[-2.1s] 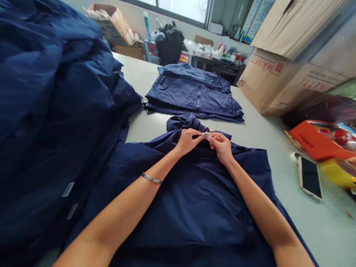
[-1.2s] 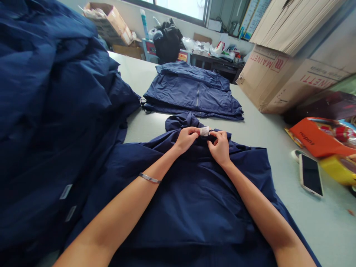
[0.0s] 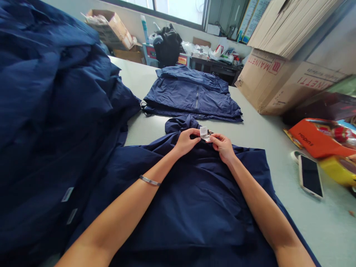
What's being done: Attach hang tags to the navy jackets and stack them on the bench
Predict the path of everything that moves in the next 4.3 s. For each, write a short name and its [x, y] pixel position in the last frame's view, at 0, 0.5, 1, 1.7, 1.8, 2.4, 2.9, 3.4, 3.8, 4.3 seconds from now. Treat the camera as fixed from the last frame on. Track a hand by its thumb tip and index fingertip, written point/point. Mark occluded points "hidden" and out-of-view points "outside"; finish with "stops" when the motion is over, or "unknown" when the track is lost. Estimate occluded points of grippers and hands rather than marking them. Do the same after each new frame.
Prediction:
brown and white hang tags: hidden hidden hidden hidden hidden [222, 120] [207, 126] [215, 128] stops
left hand: [200, 139]/[202, 134] [197, 138]/[202, 133] [200, 144]/[205, 147] [205, 149]/[206, 153] [204, 146]/[206, 150] [196, 136]/[199, 128] [183, 124]/[192, 129] [188, 130]/[189, 134] stops
right hand: [210, 137]/[210, 137] [212, 136]/[212, 135] [218, 133]/[216, 129] [210, 137]/[211, 140] [214, 133]/[215, 136] [224, 129]/[227, 130] [217, 136]/[220, 134] [222, 131]/[224, 133] stops

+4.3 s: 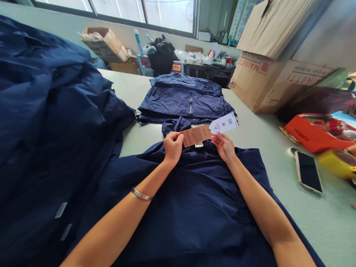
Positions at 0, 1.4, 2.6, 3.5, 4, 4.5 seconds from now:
navy jacket: [187, 204] [187, 204] [190, 206] [194, 206] [186, 225] [193, 220]
brown and white hang tags: [209, 130] [199, 136] [196, 134] [193, 137] stops
left hand: [182, 135]/[183, 138] [184, 135]/[186, 139] [186, 138]/[186, 135] [174, 137]/[174, 130] [169, 146]/[173, 141] unknown
right hand: [216, 132]/[217, 133] [210, 138]/[213, 131] [208, 139]/[210, 132] [207, 145]/[205, 140] [220, 174]/[222, 174] [242, 163]/[239, 149]

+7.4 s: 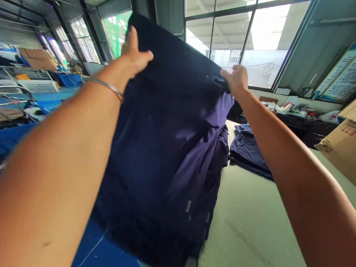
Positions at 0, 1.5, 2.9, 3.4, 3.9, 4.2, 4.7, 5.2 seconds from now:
navy jacket: [167, 133] [181, 128] stops
navy jacket: [251, 148] [276, 154] [269, 151] [274, 182] [275, 263] [265, 258] outside [260, 261]
left hand: [153, 51]/[129, 27] [234, 147]/[238, 147] [237, 154]/[237, 155] [233, 182]/[235, 184] [265, 244]/[259, 238] [270, 219]/[270, 204] [266, 238]/[265, 229] [275, 193]/[280, 189]
right hand: [228, 63]/[231, 71] [256, 154]/[252, 158] [336, 186]/[332, 187] outside outside [339, 263]/[334, 242] outside [290, 196]/[286, 194]

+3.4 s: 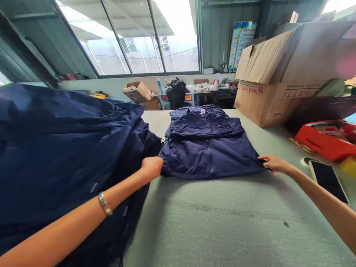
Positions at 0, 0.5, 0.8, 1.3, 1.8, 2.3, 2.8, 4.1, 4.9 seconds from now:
navy jacket: [209, 148] [222, 220] [221, 220] [215, 230] [211, 218] [206, 212] [207, 218] [210, 211] [211, 210]
left hand: [158, 170]/[158, 171] [176, 206]/[174, 204] [195, 180]/[197, 169] [187, 198]/[190, 191] [198, 158]/[201, 153] [198, 161]/[200, 154] [200, 161]/[204, 156] [206, 161]/[208, 161] [206, 164]/[206, 157]
right hand: [266, 167]/[257, 162] [258, 175]/[256, 171] [241, 178]/[240, 167] [248, 211]/[245, 200] [210, 153]/[208, 154] [205, 145]/[206, 146] [210, 160]/[208, 159] [210, 167]/[209, 158] [209, 165]/[209, 157]

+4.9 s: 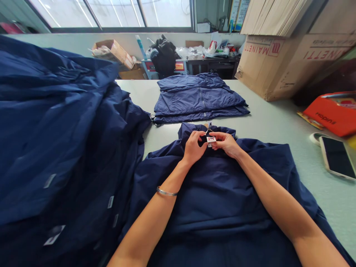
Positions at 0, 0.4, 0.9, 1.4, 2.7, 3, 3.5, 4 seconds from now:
left hand: [205, 143]/[206, 135] [205, 138]/[205, 138] [202, 135]/[204, 137] [202, 135]/[204, 137] [206, 140]/[206, 136] [206, 139]/[207, 137] [203, 134]/[205, 137] [204, 134]/[204, 137]

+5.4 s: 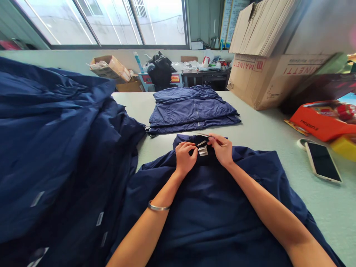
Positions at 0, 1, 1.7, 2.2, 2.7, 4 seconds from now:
brown and white hang tags: [204, 136] [195, 136] [193, 145] [194, 146] [199, 149] [207, 155]
left hand: [197, 147]/[199, 150] [186, 141]/[189, 144] [186, 139]/[188, 145] [185, 139]/[187, 144] [189, 141]/[190, 145] [185, 150]/[191, 146]
right hand: [210, 138]/[207, 135] [209, 142]/[207, 142] [206, 149]/[204, 139] [206, 149]/[205, 138] [206, 149]/[205, 139] [211, 150]/[207, 138]

